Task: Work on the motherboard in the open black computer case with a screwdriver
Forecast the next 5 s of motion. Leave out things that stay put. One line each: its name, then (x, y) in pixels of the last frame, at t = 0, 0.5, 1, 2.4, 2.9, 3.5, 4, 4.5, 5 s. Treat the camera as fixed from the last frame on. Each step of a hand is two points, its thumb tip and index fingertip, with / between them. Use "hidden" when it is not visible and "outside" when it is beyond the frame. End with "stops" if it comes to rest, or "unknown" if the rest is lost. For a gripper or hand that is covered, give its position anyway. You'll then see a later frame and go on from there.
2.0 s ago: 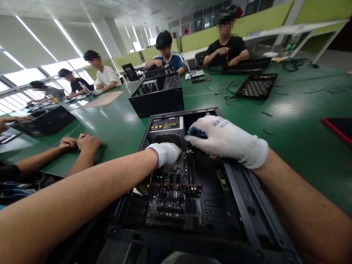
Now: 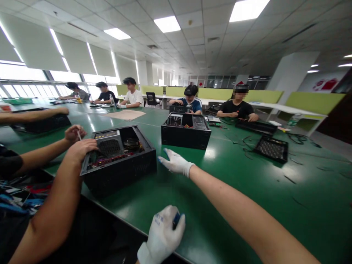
black computer case with dark motherboard: (118, 158) (98, 149) stops
large black computer case with blue motherboard: (186, 131) (185, 130) (188, 134) (268, 237) (255, 236) (258, 243) (256, 241) (258, 243) (260, 243)
small black CPU fan with silver heatsink: hidden hidden hidden (230, 201) (230, 201) (214, 196) (226, 177) (223, 173) (221, 176)
left hand: (179, 214)/(178, 219) (180, 217)/(178, 222) (179, 215)/(177, 219) outside outside outside outside outside outside
right hand: (159, 159)/(165, 149) (183, 137)/(187, 127) (185, 138)/(189, 133) outside outside/(270, 253) (214, 210)/(211, 187) (224, 187)/(224, 171) (218, 178)/(218, 165) (220, 179)/(222, 171)

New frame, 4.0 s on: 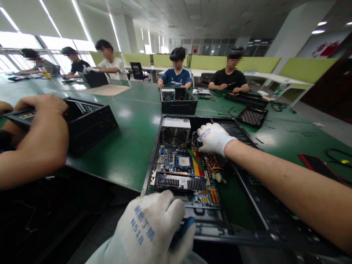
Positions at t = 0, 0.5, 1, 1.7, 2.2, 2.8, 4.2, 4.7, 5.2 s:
large black computer case with blue motherboard: (209, 178) (212, 179) (213, 179) (224, 178) stops
small black CPU fan with silver heatsink: (200, 139) (199, 137) (196, 139) (200, 139) (201, 138) (201, 139) (200, 139) (200, 137) (190, 136)
left hand: (187, 220)/(178, 226) (186, 220)/(177, 223) (187, 218)/(180, 220) (191, 159)/(191, 153) (182, 165)/(188, 156) (182, 166)/(186, 158) (182, 166)/(187, 157) (188, 167)/(188, 155) (204, 168)/(198, 161)
right hand: (199, 148)/(201, 135) (195, 142)/(197, 131) (196, 141)/(199, 136) (198, 138)/(201, 131) (199, 139)/(203, 135) (200, 140)/(203, 136) (199, 142)/(202, 137) (200, 141)/(201, 137) (248, 145)/(252, 130)

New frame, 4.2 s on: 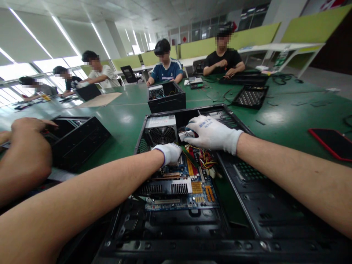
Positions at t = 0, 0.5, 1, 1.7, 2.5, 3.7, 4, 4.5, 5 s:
large black computer case with blue motherboard: (205, 178) (205, 178) (205, 178) (164, 170) (92, 149) (73, 139) stops
black computer case with green motherboard: (167, 98) (167, 98) (167, 98) (167, 98) (167, 98) (168, 113) (172, 132) (179, 168) (180, 181)
small black CPU fan with silver heatsink: (186, 134) (187, 133) (176, 133) (176, 133) (176, 133) (176, 133) hidden hidden hidden
left hand: (175, 166)/(181, 155) (180, 166)/(181, 153) (188, 167)/(184, 160) (136, 192)/(137, 176) (147, 177)/(149, 178) (149, 175)/(149, 180) (146, 176)/(147, 182) (163, 197)/(156, 206) (168, 218)/(162, 228)
right hand: (184, 139)/(188, 132) (184, 138)/(188, 132) (235, 134)/(240, 115) (222, 144)/(219, 137) (131, 122)/(136, 121) (163, 120)/(167, 113) (168, 148)/(173, 139) (179, 216)/(174, 203) (183, 197)/(188, 191)

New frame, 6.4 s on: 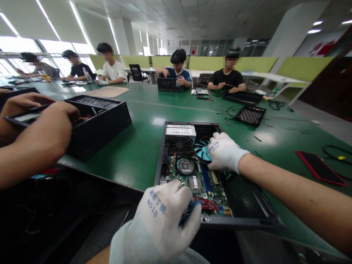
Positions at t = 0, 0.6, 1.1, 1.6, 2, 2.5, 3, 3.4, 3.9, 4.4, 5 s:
black computer case with green motherboard: (203, 176) (208, 177) (207, 177) (206, 178) (204, 176) (207, 177) (211, 180) (213, 177) (207, 176) (211, 177) (214, 178)
CPU cooler with turquoise fan: (204, 152) (204, 149) (204, 148) (203, 149) (202, 148) (201, 147) (200, 146) (203, 145) (200, 145) stops
left hand: (195, 203)/(187, 210) (195, 203)/(187, 210) (196, 204)/(188, 211) (196, 204)/(188, 211) (196, 205)/(188, 211) (196, 205)/(188, 212) (195, 204)/(186, 212) (194, 204)/(190, 207) (196, 168)/(194, 161) (186, 172)/(190, 163) (186, 168)/(188, 160)
right hand: (207, 165)/(212, 152) (206, 161)/(214, 154) (208, 157)/(210, 153) (208, 155)/(209, 151) (207, 152)/(208, 147) (204, 151)/(207, 146) (201, 150)/(205, 141) (211, 148)/(213, 137) (210, 143)/(214, 135) (209, 138)/(211, 132) (209, 140)/(210, 133)

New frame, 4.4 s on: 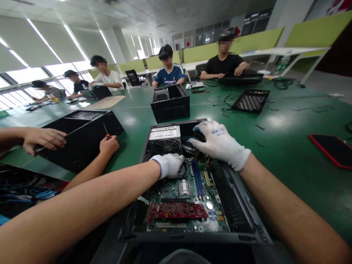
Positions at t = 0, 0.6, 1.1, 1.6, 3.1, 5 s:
black computer case with green motherboard: (190, 183) (190, 186) (189, 187) (189, 187) (190, 185) (113, 153)
CPU cooler with turquoise fan: (191, 144) (193, 144) (194, 145) (193, 145) (193, 144) (126, 130)
left hand: (176, 175)/(182, 164) (177, 171)/(180, 162) (177, 172)/(179, 166) (178, 171)/(179, 165) (178, 174)/(178, 164) (130, 162)/(134, 163)
right hand: (191, 138)/(196, 130) (191, 141)/(195, 132) (191, 141)/(195, 135) (191, 141)/(195, 135) (190, 141)/(195, 133) (130, 137)/(140, 128)

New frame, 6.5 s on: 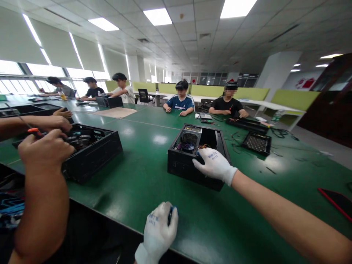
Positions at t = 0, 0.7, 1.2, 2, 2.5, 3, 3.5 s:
black computer case with dark motherboard: (197, 154) (226, 202) (227, 212) (233, 219) (232, 219) (234, 221) (236, 220)
round dark CPU cooler fan: (187, 147) (187, 147) (187, 147) (192, 189) (218, 184) (221, 175) (219, 174)
left hand: (173, 209)/(173, 210) (214, 233)/(206, 237) outside outside outside outside outside
right hand: (193, 159)/(199, 157) outside/(240, 256) outside (207, 211)/(201, 204) (226, 203)/(225, 200) (231, 193)/(229, 190) (226, 184)/(223, 183)

